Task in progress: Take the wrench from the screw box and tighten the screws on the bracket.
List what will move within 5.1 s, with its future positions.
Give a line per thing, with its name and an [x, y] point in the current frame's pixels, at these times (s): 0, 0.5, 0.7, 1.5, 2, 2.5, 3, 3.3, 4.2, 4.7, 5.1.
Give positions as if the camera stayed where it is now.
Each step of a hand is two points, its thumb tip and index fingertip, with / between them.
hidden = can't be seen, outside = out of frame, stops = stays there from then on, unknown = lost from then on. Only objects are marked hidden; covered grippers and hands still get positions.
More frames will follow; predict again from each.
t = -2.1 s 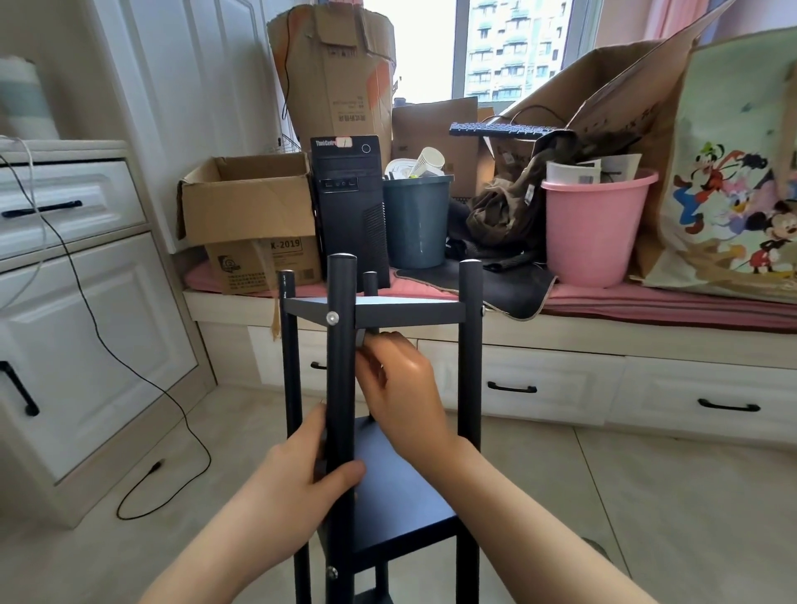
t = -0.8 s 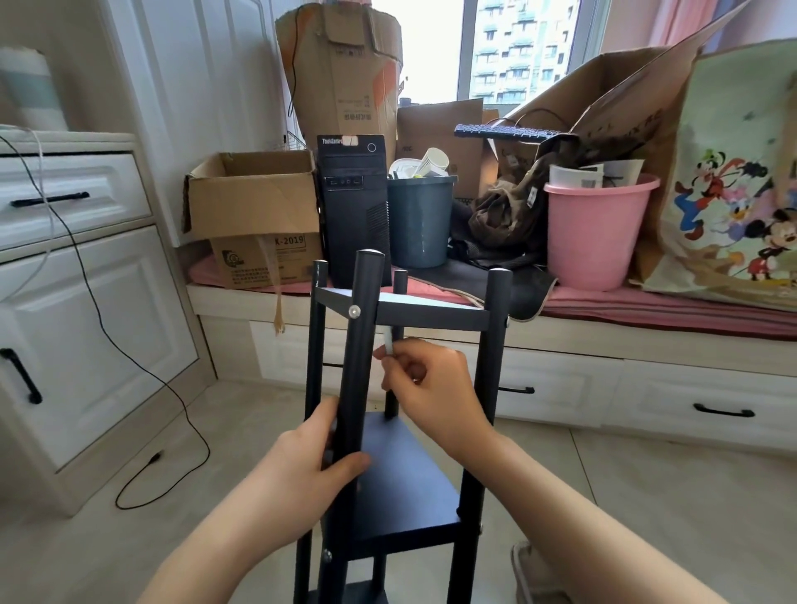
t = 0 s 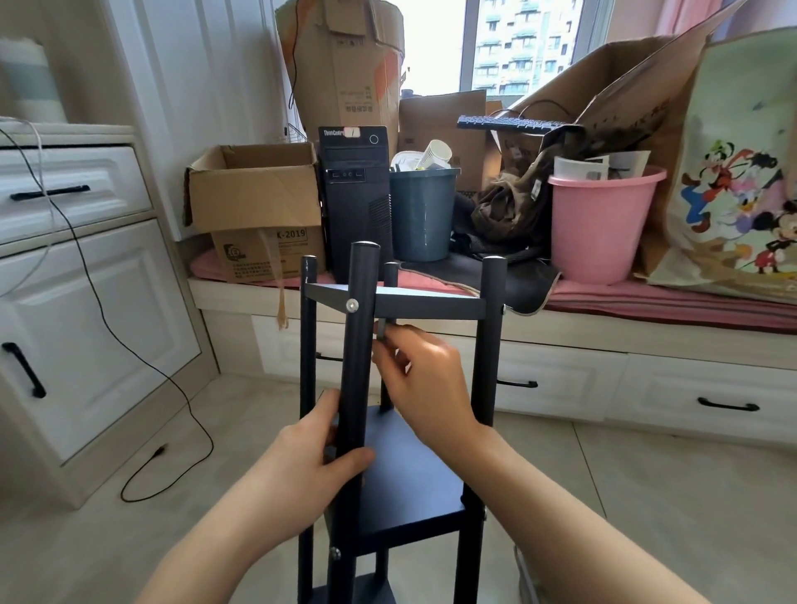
black three-tier metal rack: [396, 473] [388, 469] [385, 465] [403, 466] [415, 467] [420, 461] [422, 467] [415, 472] [438, 460] [438, 458] [437, 453]
small silver wrench: [380, 330] [367, 325] [360, 319] [475, 350] [481, 349] [472, 350] [448, 369] [433, 371] [455, 347] [459, 342] [447, 325]
left hand: [368, 446]/[366, 412] [359, 441]/[359, 401] [353, 435]/[355, 398] [364, 428]/[362, 404] [376, 434]/[377, 397] [358, 419]/[360, 392] [343, 409]/[344, 382] [341, 408]/[326, 349] [435, 474]/[437, 433] [429, 450]/[425, 382] [422, 446]/[412, 376]
right hand: [381, 339]/[380, 343] [364, 323]/[365, 327] [359, 320]/[358, 325] [481, 365]/[478, 382] [481, 365]/[468, 378] [474, 365]/[460, 376] [454, 386]/[439, 387] [436, 385]/[421, 385] [452, 364]/[437, 366] [450, 357]/[440, 366] [441, 330]/[432, 333]

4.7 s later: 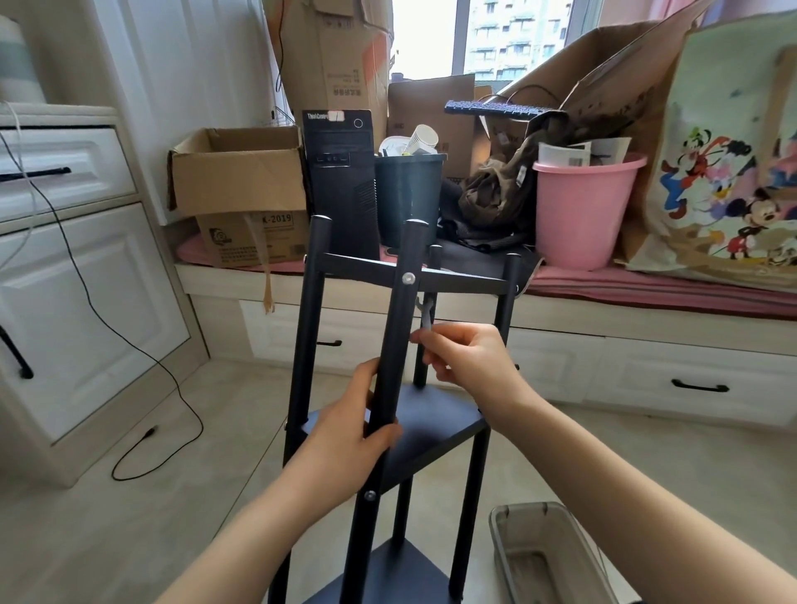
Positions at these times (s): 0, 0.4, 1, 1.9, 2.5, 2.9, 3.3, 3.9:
black three-tier metal rack: [405, 426] [405, 423] [382, 421] [372, 418] [369, 417] [364, 417] [361, 420] [365, 413]
small silver wrench: [426, 319] [414, 302] [381, 298] [356, 297] stops
left hand: [397, 420]/[393, 356] [391, 416]/[383, 351] [365, 411]/[347, 325] [339, 401]/[328, 320] [338, 403]/[315, 321] [335, 404]/[315, 322] [339, 405]/[321, 321] [340, 399]/[330, 317]
right hand: [418, 333]/[408, 341] [410, 307]/[399, 309] [373, 307]/[364, 317] [353, 309]/[343, 314] [353, 305]/[344, 304] [348, 299]/[342, 307] [348, 304]/[341, 302] [349, 306]/[339, 301]

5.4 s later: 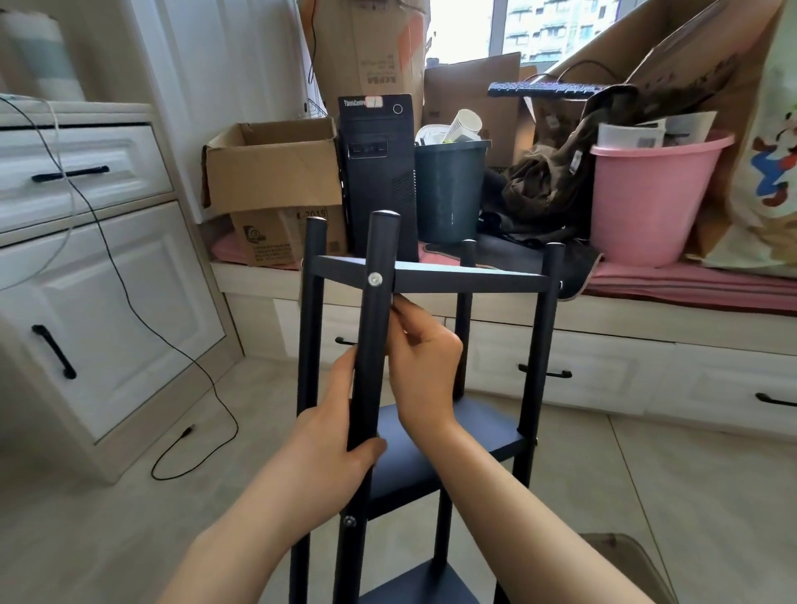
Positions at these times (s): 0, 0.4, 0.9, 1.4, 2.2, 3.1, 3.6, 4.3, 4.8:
black three-tier metal rack: [405, 451] [415, 444] [416, 444] [450, 454] [447, 444] [438, 428] [436, 421] [421, 419] [424, 415]
small silver wrench: [394, 300] [418, 311] [447, 324] [477, 307] [486, 299] [472, 467] [437, 500] [410, 467] [404, 454]
left hand: [382, 430]/[364, 334] [386, 429]/[378, 334] [389, 421]/[373, 333] [447, 426]/[432, 387] [435, 556]/[423, 508] [433, 509]/[418, 468] [415, 492]/[389, 441] [401, 500]/[381, 449] [398, 491]/[384, 443]
right hand: [388, 311]/[376, 300] [388, 307]/[382, 291] [431, 331]/[420, 338] [466, 318]/[446, 317] [477, 304]/[456, 300] [467, 485]/[465, 502] [434, 521]/[430, 534] [414, 482]/[399, 476] [401, 464]/[392, 457]

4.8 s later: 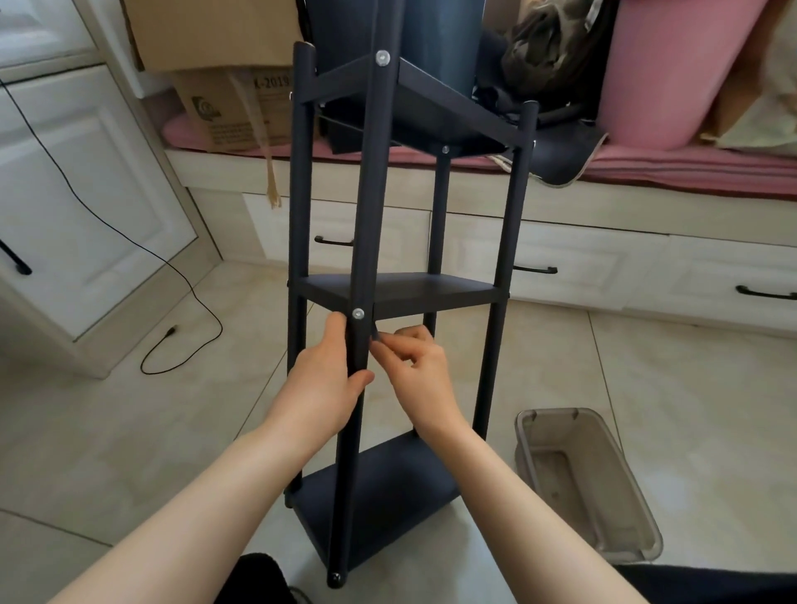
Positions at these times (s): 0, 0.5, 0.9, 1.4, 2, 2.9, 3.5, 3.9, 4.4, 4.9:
black three-tier metal rack: [396, 293] [395, 291] [389, 290] [385, 288] [381, 283] [381, 286] [377, 286] [374, 285] [378, 284] [382, 294]
small silver wrench: [375, 331] [385, 329] [376, 328] [359, 323] [350, 315] [363, 321] [351, 319] [336, 317] [383, 321] [466, 335]
left hand: [369, 366]/[354, 321] [368, 365]/[352, 323] [365, 363]/[349, 321] [357, 361]/[342, 323] [349, 355]/[336, 313] [351, 356]/[337, 311] [346, 360]/[332, 320] [341, 361]/[328, 317] [344, 356]/[331, 312] [351, 368]/[333, 327]
right hand: [372, 341]/[363, 335] [383, 336]/[368, 334] [371, 334]/[364, 325] [356, 330]/[352, 321] [347, 321]/[343, 315] [365, 329]/[353, 327] [351, 329]/[347, 318] [341, 322]/[341, 311] [388, 334]/[385, 330] [476, 335]/[473, 336]

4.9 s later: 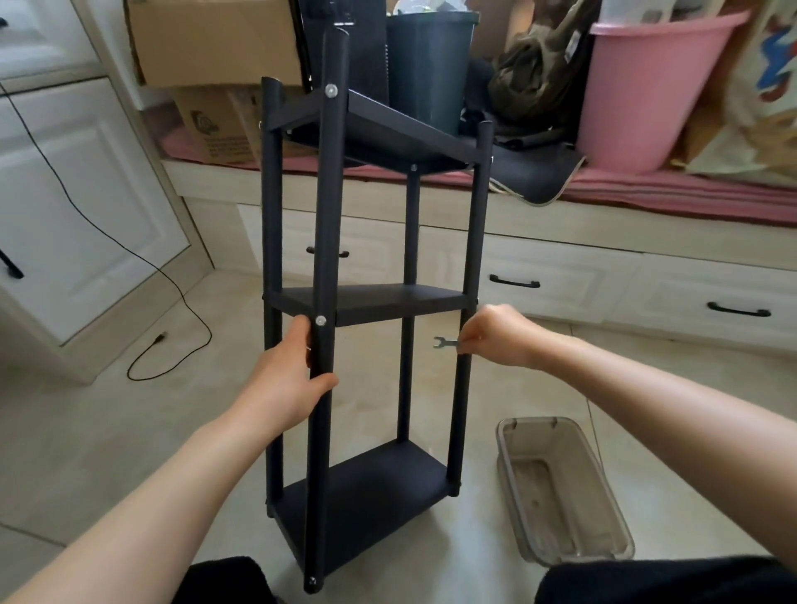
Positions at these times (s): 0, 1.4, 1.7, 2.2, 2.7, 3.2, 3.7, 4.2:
black three-tier metal rack: [369, 301] [387, 340] [406, 343] [395, 355] [374, 361] [349, 339] [360, 336] [377, 336]
small silver wrench: [448, 342] [473, 304] [479, 299] [386, 321] [308, 313] [351, 352] [352, 385] [349, 377]
left hand: [337, 372]/[321, 332] [281, 377]/[274, 351] [303, 380]/[294, 356] [388, 471]/[374, 433] [388, 431]/[369, 435] [318, 410]/[307, 382] [333, 406]/[322, 377] [343, 405]/[330, 378]
right hand: [458, 343]/[455, 344] [472, 318]/[469, 316] [478, 312]/[471, 310] [398, 327]/[388, 331] [316, 321]/[303, 325] [349, 377]/[340, 367] [359, 406]/[347, 400] [350, 384]/[339, 376]

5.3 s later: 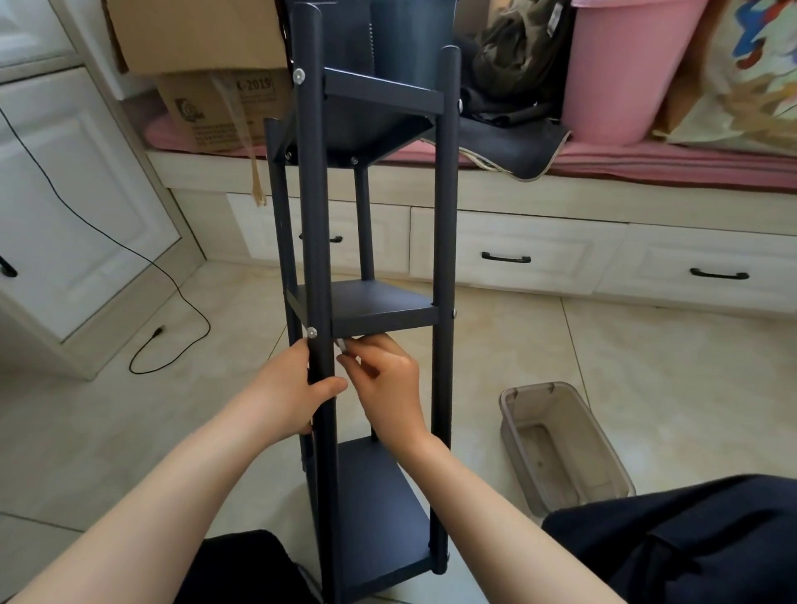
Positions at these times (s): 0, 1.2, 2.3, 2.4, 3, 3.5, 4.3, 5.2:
black three-tier metal rack: [364, 306] [379, 307] [380, 308] [379, 308] [378, 307] [375, 309] [370, 308] [359, 307]
small silver wrench: [341, 345] [360, 349] [348, 349] [346, 347] [358, 346] [355, 347] [341, 358] [347, 359]
left hand: [345, 377]/[333, 359] [354, 372]/[341, 353] [341, 374]/[329, 357] [339, 372]/[329, 354] [345, 373]/[329, 352] [342, 375]/[330, 355] [334, 377]/[326, 355] [325, 375]/[314, 359]
right hand: [346, 356]/[340, 343] [360, 363]/[346, 373] [341, 342]/[342, 352] [340, 340]/[341, 353] [354, 357]/[346, 361] [351, 354]/[344, 360] [334, 351]/[332, 351] [346, 375]/[338, 384]

